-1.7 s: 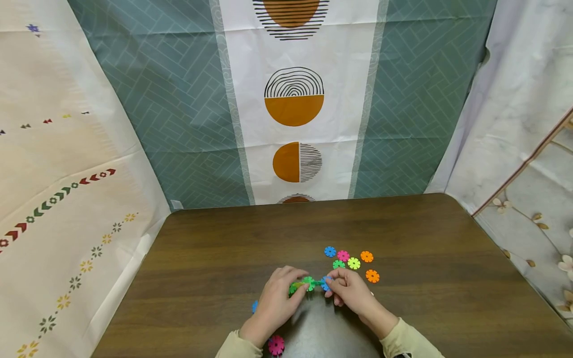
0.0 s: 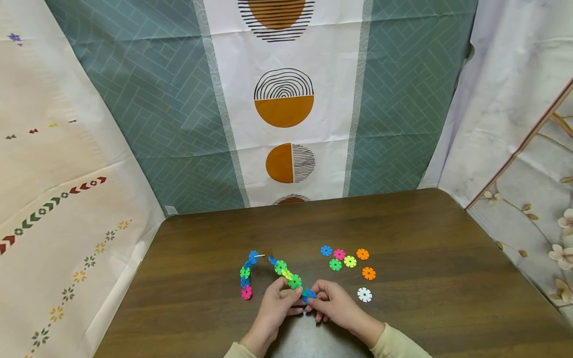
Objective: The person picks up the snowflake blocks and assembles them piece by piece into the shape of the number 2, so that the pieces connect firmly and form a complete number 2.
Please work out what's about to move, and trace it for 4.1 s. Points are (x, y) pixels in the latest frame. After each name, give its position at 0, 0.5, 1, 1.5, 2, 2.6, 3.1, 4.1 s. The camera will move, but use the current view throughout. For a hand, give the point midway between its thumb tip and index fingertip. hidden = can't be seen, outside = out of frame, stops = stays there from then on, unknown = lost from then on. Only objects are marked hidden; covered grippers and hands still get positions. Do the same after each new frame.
multicolored snowflake block chain: (280, 267) (285, 263) (286, 260) (281, 257) (286, 259) (291, 261) (286, 260) (281, 259)
blue snowflake block: (308, 295) (309, 295) (306, 290) (303, 284) (307, 281) (309, 284) (307, 285) (303, 285)
white snowflake block: (364, 294) (364, 294) (363, 294) (360, 286) (322, 275) (314, 277) (310, 280) (305, 275)
right hand: (306, 301) (315, 302) (355, 295) (355, 290) (321, 277) (309, 275) (306, 279) (323, 277)

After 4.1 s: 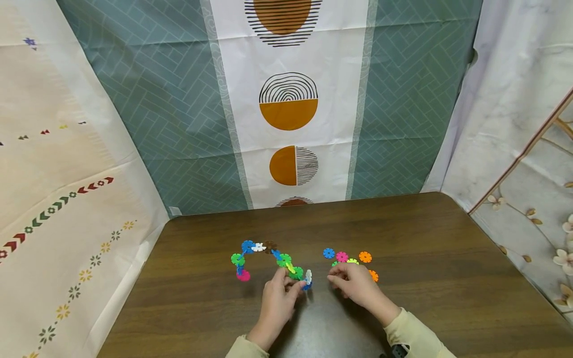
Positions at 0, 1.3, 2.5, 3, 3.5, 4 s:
orange snowflake block: (373, 275) (337, 269) (311, 271) (309, 272) stops
right hand: (326, 279) (339, 270) (305, 277) (305, 278) (305, 277) (351, 258)

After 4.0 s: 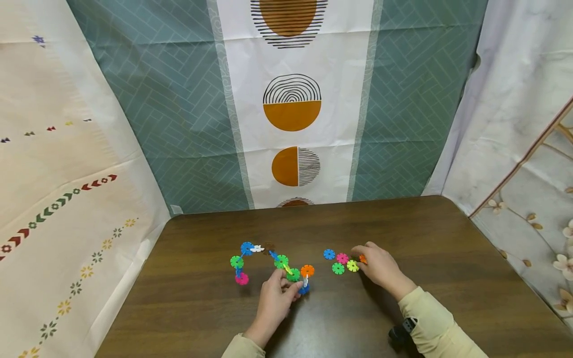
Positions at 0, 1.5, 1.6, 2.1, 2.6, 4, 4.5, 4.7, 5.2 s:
orange snowflake block: (364, 259) (326, 262) (323, 261) (318, 264) (317, 271) (311, 264) stops
yellow snowflake block: (353, 266) hidden hidden hidden hidden hidden (352, 265) (353, 264) (334, 256)
right hand: (352, 260) (324, 261) (320, 260) (315, 262) (308, 264) (330, 260) (352, 268) (353, 268) (333, 259)

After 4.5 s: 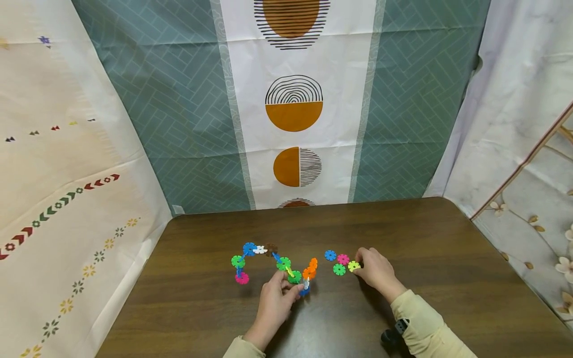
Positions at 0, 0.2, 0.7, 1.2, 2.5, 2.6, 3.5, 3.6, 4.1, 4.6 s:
yellow snowflake block: (354, 266) (354, 265) (335, 256) (324, 258) (322, 259) (322, 259) (322, 263) (322, 263) (320, 257) (319, 258)
right hand: (354, 269) (354, 269) (334, 259) (321, 257) (313, 267) (314, 267) (313, 272) (312, 273) (325, 257) (337, 274)

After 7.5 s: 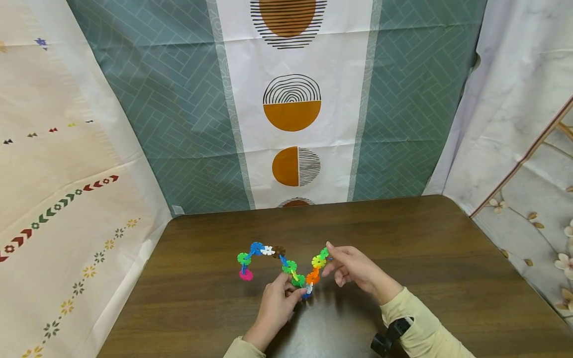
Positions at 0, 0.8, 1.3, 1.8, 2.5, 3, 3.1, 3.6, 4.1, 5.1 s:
pink snowflake block: hidden hidden hidden hidden (342, 261) (338, 250) (336, 246) (334, 245) stops
right hand: (322, 253) (319, 259) (318, 260) (330, 248) (342, 264) (338, 252) (335, 247) (330, 244) (329, 244) (321, 252)

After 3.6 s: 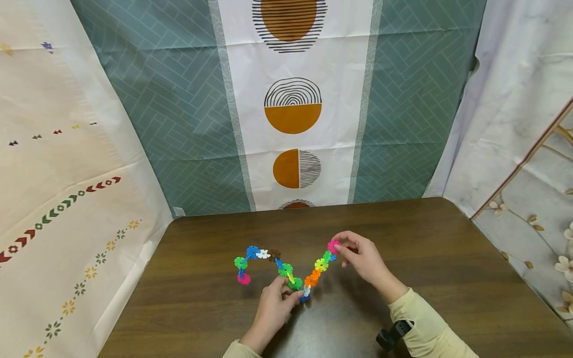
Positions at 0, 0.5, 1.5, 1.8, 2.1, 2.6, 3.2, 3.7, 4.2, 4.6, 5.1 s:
blue snowflake block: (332, 258) (332, 258) (332, 258) (332, 258) (332, 258) (332, 258) (332, 258) (344, 264) (342, 242) (339, 241) (340, 250)
right hand: (330, 246) (330, 246) (322, 253) (321, 257) (321, 259) (322, 246) (330, 262) (340, 268) (340, 240) (336, 238) (337, 246)

